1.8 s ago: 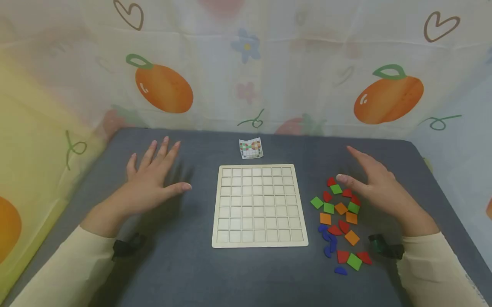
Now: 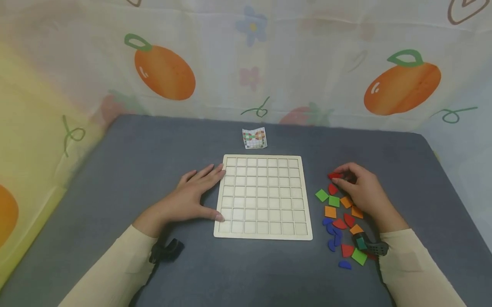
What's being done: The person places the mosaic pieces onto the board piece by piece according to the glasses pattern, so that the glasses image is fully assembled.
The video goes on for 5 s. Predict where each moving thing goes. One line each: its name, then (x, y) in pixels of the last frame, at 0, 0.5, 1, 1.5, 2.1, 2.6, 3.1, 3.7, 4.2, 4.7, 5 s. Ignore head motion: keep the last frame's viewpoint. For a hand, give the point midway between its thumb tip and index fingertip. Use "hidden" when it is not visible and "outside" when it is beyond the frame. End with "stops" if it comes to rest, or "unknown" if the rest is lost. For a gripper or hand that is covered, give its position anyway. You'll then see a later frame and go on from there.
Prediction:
red quarter-circle mosaic piece: (334, 176) (325, 174) (283, 172) (245, 172) (231, 172) stops
right hand: (327, 177) (321, 172) (281, 171) (243, 168) (229, 167) (229, 168) (229, 162) (257, 150) (300, 153) (339, 156) (351, 159)

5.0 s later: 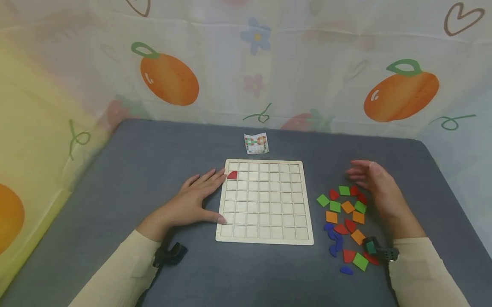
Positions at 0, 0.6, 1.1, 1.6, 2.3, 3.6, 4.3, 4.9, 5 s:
green square mosaic piece: (344, 190) (345, 188) (349, 187) (347, 182) (324, 178) (254, 177) (245, 172) (242, 176) (242, 176)
right hand: (351, 164) (334, 187) (338, 186) (341, 179) (321, 178) (253, 170) (242, 173) (239, 176) (239, 175)

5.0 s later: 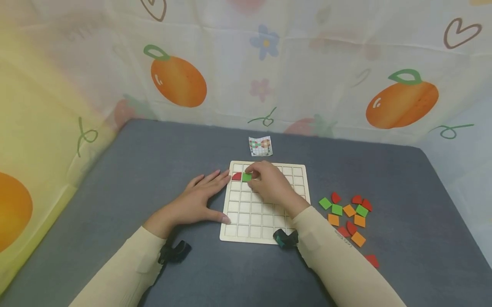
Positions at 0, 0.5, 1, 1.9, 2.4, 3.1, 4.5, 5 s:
right hand: (243, 176) (243, 172) (252, 163) (314, 162) (340, 166) (330, 184) (326, 196) (329, 198)

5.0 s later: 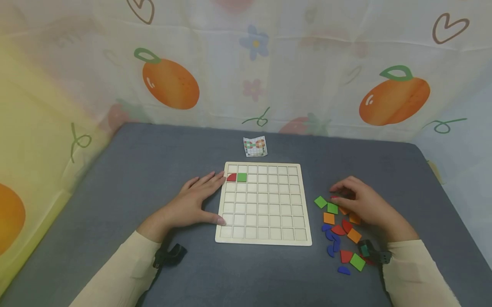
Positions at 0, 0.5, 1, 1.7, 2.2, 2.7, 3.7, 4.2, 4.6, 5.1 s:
red quarter-circle mosaic piece: (336, 194) (339, 194) (339, 193) (314, 185) (289, 178) (265, 177) (251, 178) stops
right hand: (324, 196) (329, 198) (329, 195) (307, 187) (283, 178) (260, 177) (248, 175) (248, 176) (247, 174) (256, 168)

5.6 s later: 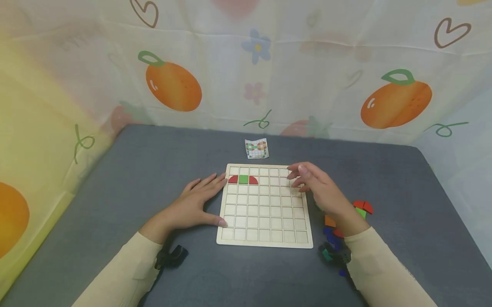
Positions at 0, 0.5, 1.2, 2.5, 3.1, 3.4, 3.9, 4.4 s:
green square mosaic piece: (322, 204) (322, 204) (321, 204) (314, 192) (284, 185) (269, 186) (247, 188) (236, 188)
right hand: (288, 169) (320, 175) (312, 199) (307, 191) (280, 187) (265, 187) (242, 188) (231, 187)

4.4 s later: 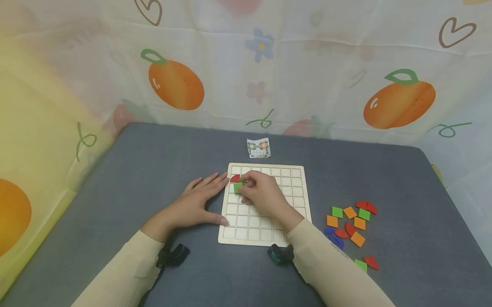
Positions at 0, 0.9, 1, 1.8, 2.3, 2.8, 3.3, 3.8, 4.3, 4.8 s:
right hand: (233, 187) (231, 181) (231, 181) (247, 175) (275, 172) (313, 175) (345, 174) (331, 196) (330, 209) (326, 205)

